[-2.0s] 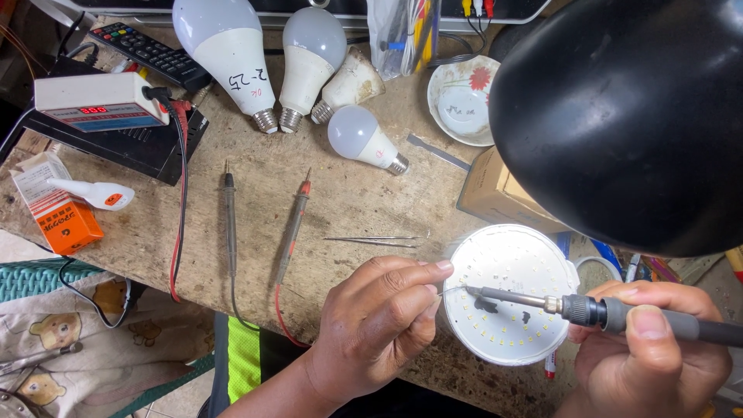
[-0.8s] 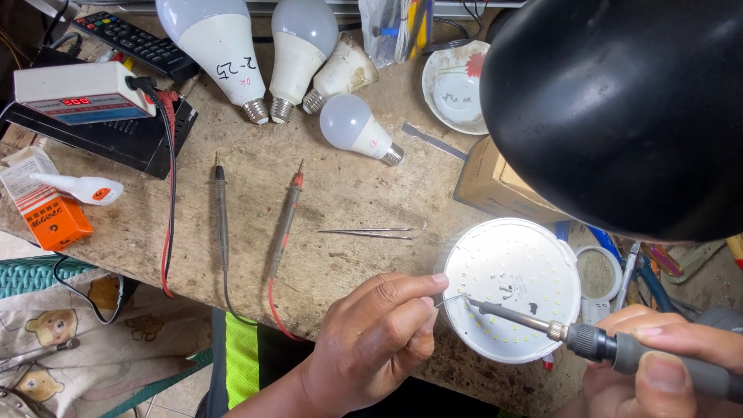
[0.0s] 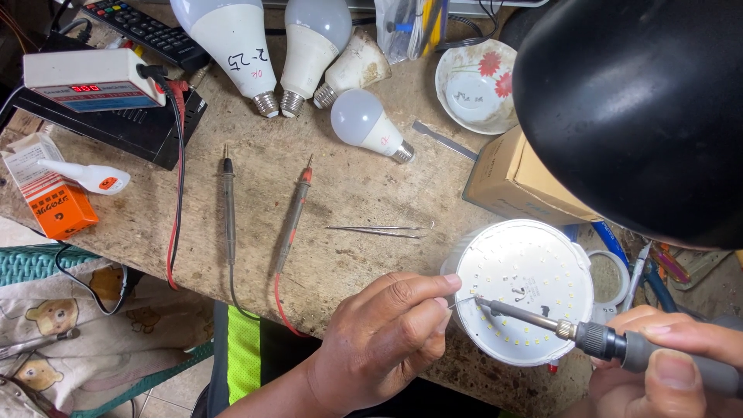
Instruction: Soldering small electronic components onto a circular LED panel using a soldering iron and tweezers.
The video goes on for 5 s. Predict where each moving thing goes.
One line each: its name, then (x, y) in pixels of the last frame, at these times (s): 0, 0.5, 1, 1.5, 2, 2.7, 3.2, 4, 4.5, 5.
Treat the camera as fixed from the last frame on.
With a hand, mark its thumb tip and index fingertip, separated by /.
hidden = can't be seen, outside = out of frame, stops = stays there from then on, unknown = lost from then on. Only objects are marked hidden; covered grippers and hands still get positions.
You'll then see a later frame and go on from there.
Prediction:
grey-handled soldering iron: (627, 349) (626, 348) (625, 348) (638, 352) (628, 347) (631, 349) (715, 356) (708, 338) (722, 331) (723, 348)
thin solder wire: (454, 303) (455, 304) (454, 303) (454, 304) (456, 304) (456, 304) (380, 396) (395, 331) stops
metal tweezers: (376, 230) (376, 230) (376, 230) (376, 230) (376, 230) (376, 230) (376, 230) (385, 238) (382, 227) (378, 273)
left hand: (440, 321)/(444, 314) (441, 323)/(444, 315) (439, 324)/(445, 313) (439, 322)/(444, 310) (441, 322)/(449, 309) (441, 323)/(446, 309) (393, 307)/(393, 302) (357, 248)/(377, 219) (367, 239)/(372, 219) (373, 290)/(367, 265)
right hand: (672, 359)/(663, 336) (672, 356)/(663, 336) (673, 359)/(664, 336) (687, 365)/(674, 339) (672, 355)/(666, 336) (688, 360)/(672, 338) (742, 371)/(682, 361) (687, 340)/(667, 345) outside/(683, 335) outside/(682, 347)

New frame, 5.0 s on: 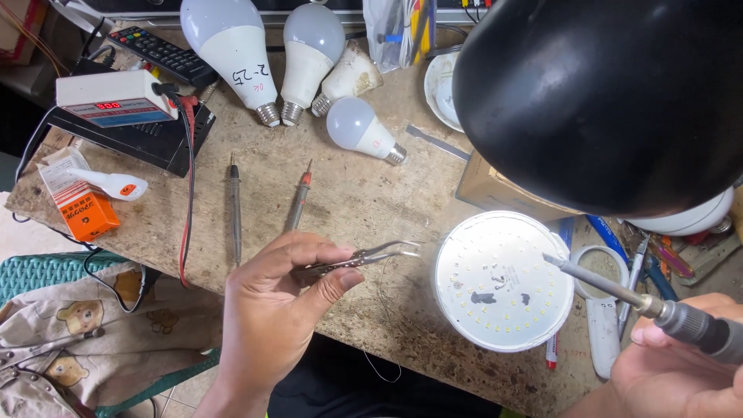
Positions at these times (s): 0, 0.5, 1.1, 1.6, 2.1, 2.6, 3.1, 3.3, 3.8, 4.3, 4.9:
grey-handled soldering iron: (711, 333) (698, 331) (683, 321) (686, 324) (687, 326) (687, 326) (680, 322) (685, 323) (626, 309) (616, 305) (610, 308)
metal tweezers: (358, 258) (326, 271) (372, 264) (383, 294) (387, 290) (389, 291) (389, 290) (386, 296) (397, 296) (408, 302) (407, 303)
left hand: (358, 276)/(351, 253) (319, 280)/(310, 258) (380, 283)/(360, 257) (412, 310)/(387, 293) (417, 305)/(392, 291) (416, 302)/(394, 289) (416, 301)/(394, 290) (405, 304)/(383, 298) (406, 307)/(390, 301) (414, 310)/(398, 306) (411, 309)/(399, 308)
right hand: outside/(673, 335) outside/(657, 333) (731, 339)/(694, 304) (732, 345)/(665, 327) (734, 350)/(651, 331) (733, 351)/(655, 331) (728, 342)/(691, 305) (730, 341)/(686, 310) (673, 312)/(657, 293) (658, 304)/(645, 289) (653, 306)/(636, 295)

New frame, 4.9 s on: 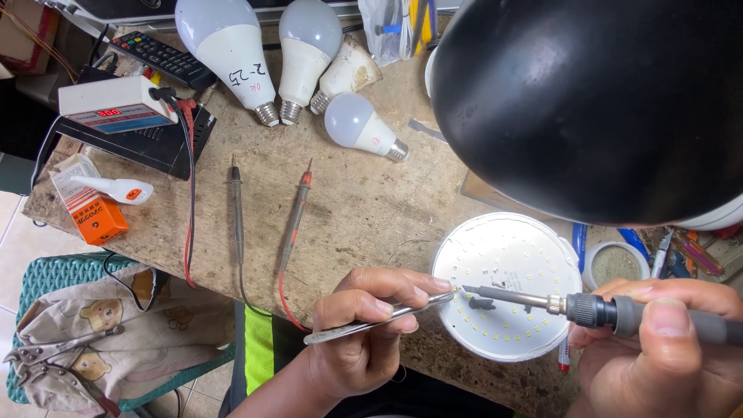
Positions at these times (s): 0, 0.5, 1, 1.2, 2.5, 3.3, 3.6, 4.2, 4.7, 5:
right hand: (664, 315)/(648, 301) (653, 318)/(640, 306) (646, 317)/(631, 305) (648, 317)/(629, 304) (644, 317)/(633, 305) (645, 315)/(630, 307) (647, 319)/(633, 306) (646, 318)/(633, 306) (666, 325)/(651, 305) (674, 328)/(654, 299)

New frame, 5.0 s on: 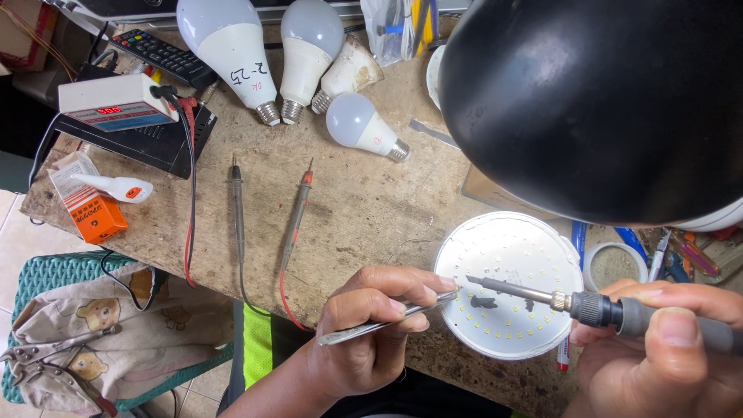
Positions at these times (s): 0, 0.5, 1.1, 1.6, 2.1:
grey-handled soldering iron: (623, 316) (654, 322) (704, 324) (636, 289) (709, 309)
metal tweezers: (387, 319) (387, 320) (390, 217) (369, 277) (321, 261)
left hand: (409, 316)/(394, 317) (406, 322)/(394, 317) (385, 222)/(380, 208) (377, 284)/(361, 268) (331, 264)/(321, 237)
right hand: (675, 326)/(655, 298) (723, 350)/(686, 302) (617, 359)/(678, 338) (518, 359)/(617, 287) (647, 350)/(697, 293)

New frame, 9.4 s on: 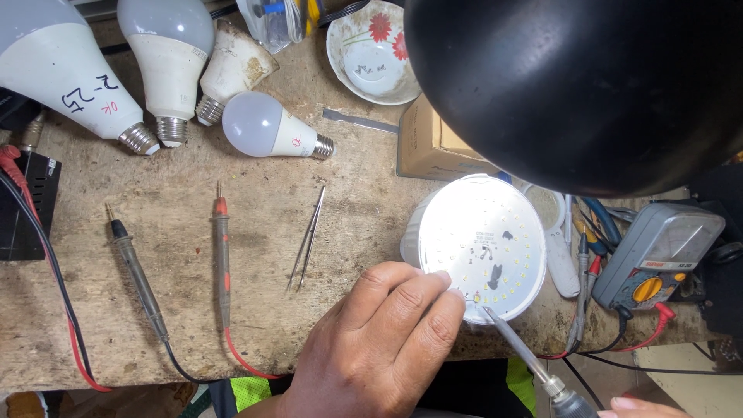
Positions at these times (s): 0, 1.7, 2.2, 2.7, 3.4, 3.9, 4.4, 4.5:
round white LED panel lamp: (479, 248) (502, 273) (502, 273) (502, 273) (500, 260) (482, 258) stops
black test probe: (138, 278) (138, 278) (138, 278) (138, 278) (138, 278) (138, 278) (138, 278) (118, 257)
left hand: (446, 310)/(455, 293) (538, 417)/outside unknown

